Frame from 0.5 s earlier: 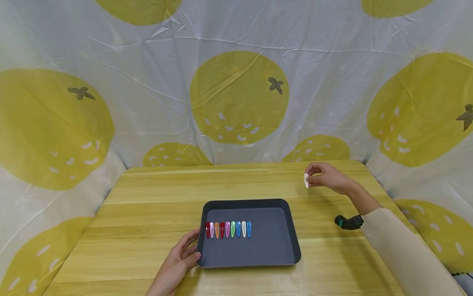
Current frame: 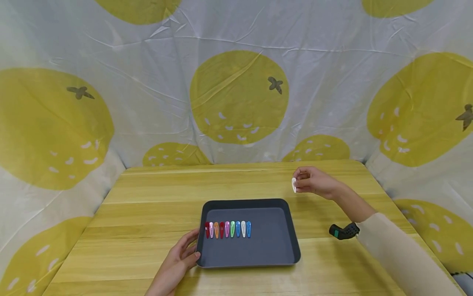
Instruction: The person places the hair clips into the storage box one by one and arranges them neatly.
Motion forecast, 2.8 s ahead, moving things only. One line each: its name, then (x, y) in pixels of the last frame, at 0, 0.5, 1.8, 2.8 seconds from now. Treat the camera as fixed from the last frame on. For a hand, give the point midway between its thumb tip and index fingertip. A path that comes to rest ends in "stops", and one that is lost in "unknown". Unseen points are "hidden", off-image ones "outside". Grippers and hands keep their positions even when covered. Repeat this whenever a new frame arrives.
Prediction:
white hair clip: (294, 185) (279, 192) (256, 228) hidden
right hand: (290, 182) (275, 191) (251, 223) unknown

